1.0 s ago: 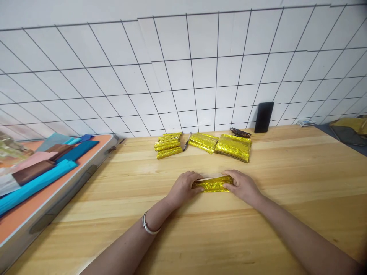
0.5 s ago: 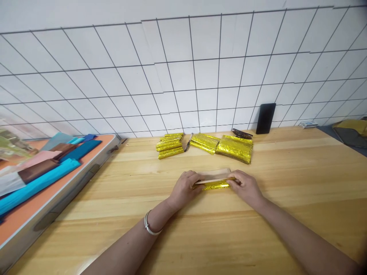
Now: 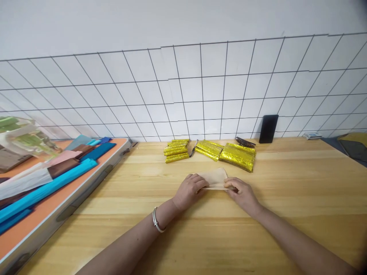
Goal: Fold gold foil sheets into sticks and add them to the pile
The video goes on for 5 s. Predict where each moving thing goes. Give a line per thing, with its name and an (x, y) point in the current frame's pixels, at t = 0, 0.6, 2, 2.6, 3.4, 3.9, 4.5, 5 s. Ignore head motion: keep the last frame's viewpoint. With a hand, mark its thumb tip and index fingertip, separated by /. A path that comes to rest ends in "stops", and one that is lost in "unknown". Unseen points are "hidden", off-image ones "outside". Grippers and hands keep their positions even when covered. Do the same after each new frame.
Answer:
gold foil sheet with brown backing: (214, 180) (214, 185) (215, 193) (214, 189) stops
left hand: (206, 189)/(209, 188) (198, 197)/(203, 195) (201, 196)/(199, 197) (199, 195)/(197, 196) (202, 210)/(207, 204) (212, 217)/(211, 202) (216, 219)/(215, 199) (218, 219)/(219, 201)
right hand: (229, 190)/(226, 188) (233, 197)/(228, 197) (230, 194)/(232, 197) (229, 191)/(234, 195) (229, 191)/(235, 195) (229, 191)/(235, 195) (232, 191)/(234, 194) (232, 190)/(234, 193)

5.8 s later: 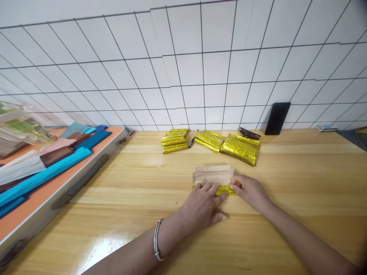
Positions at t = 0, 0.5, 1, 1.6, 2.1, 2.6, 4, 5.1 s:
left hand: (230, 219)/(227, 193) (236, 223)/(235, 193) (237, 224)/(228, 198) (224, 235)/(221, 198) (221, 235)/(218, 196) (220, 237)/(216, 196) (212, 222)/(210, 204) (198, 212)/(194, 211)
right hand: (233, 185)/(235, 189) (233, 185)/(235, 189) (232, 193)/(227, 190) (223, 208)/(221, 193) (219, 212)/(218, 192) (218, 214)/(217, 193) (221, 210)/(220, 194) (239, 204)/(231, 195)

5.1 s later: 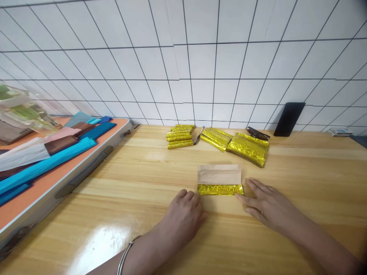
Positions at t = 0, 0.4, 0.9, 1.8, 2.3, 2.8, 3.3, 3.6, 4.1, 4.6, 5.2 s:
gold foil sheet with brown backing: (220, 181) (220, 182) (220, 183) (220, 186) (219, 181) (221, 184) (221, 183) (221, 183) (221, 183) (222, 183) (221, 199)
left hand: (205, 212)/(200, 211) (205, 212)/(202, 206) (201, 211)/(202, 204) (191, 211)/(195, 207) (191, 213)/(196, 205) (199, 216)/(202, 203) (224, 237)/(225, 202) (221, 239)/(223, 203) unknown
right hand: (248, 206)/(239, 196) (253, 206)/(242, 196) (254, 206)/(244, 197) (256, 205)/(244, 198) (256, 205)/(245, 198) (256, 207)/(245, 200) (256, 206)/(245, 198) (257, 207)/(245, 199) (258, 207)/(246, 199) (251, 188)/(245, 175) (245, 218)/(235, 199)

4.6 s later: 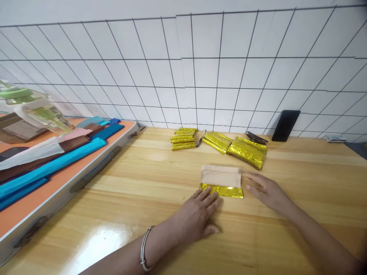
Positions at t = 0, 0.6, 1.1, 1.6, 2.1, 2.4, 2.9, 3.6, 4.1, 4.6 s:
gold foil sheet with brown backing: (221, 182) (220, 196) (221, 197) (214, 197) (215, 195) (214, 195) (214, 196) (214, 192) stops
left hand: (221, 234)/(224, 201) (218, 212)/(215, 201) (211, 197)/(212, 194) (211, 185)/(214, 186) (206, 193)/(216, 188) (191, 203)/(205, 193) (201, 213)/(200, 205) (199, 201)/(201, 200) (198, 195)/(196, 199) (197, 196)/(197, 196)
right hand: (248, 187)/(243, 176) (241, 213)/(233, 197) (243, 186)/(228, 181) (230, 205)/(224, 206) (231, 213)/(221, 189) (230, 213)/(221, 191) (236, 207)/(228, 200) (234, 197)/(233, 200) (232, 193)/(235, 197) (232, 193)/(239, 198)

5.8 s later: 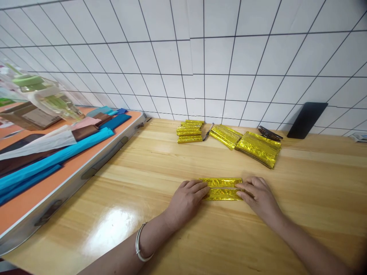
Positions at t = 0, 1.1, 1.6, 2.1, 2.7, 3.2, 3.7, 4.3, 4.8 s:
left hand: (205, 196)/(213, 188) (209, 200)/(218, 193) (212, 200)/(218, 197) (214, 203)/(222, 191) (215, 205)/(221, 193) (215, 203)/(220, 192) (215, 204)/(221, 195) (212, 210)/(219, 193) (214, 239)/(221, 202)
right hand: (240, 192)/(236, 185) (241, 191)/(236, 187) (241, 192)/(236, 187) (241, 192)/(237, 187) (224, 217)/(221, 200) (237, 215)/(233, 201) (238, 210)/(235, 186) (226, 209)/(225, 184) (226, 209)/(225, 184)

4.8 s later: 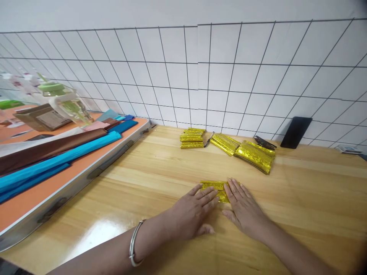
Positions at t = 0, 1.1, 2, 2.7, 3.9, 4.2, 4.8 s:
left hand: (215, 234)/(221, 201) (194, 234)/(206, 213) (208, 226)/(215, 198) (218, 231)/(223, 203) unknown
right hand: (225, 210)/(224, 187) (226, 209)/(223, 187) (224, 195)/(218, 178) (219, 189)/(213, 174) (217, 181)/(211, 167) (217, 177)/(212, 164) (217, 172)/(212, 162)

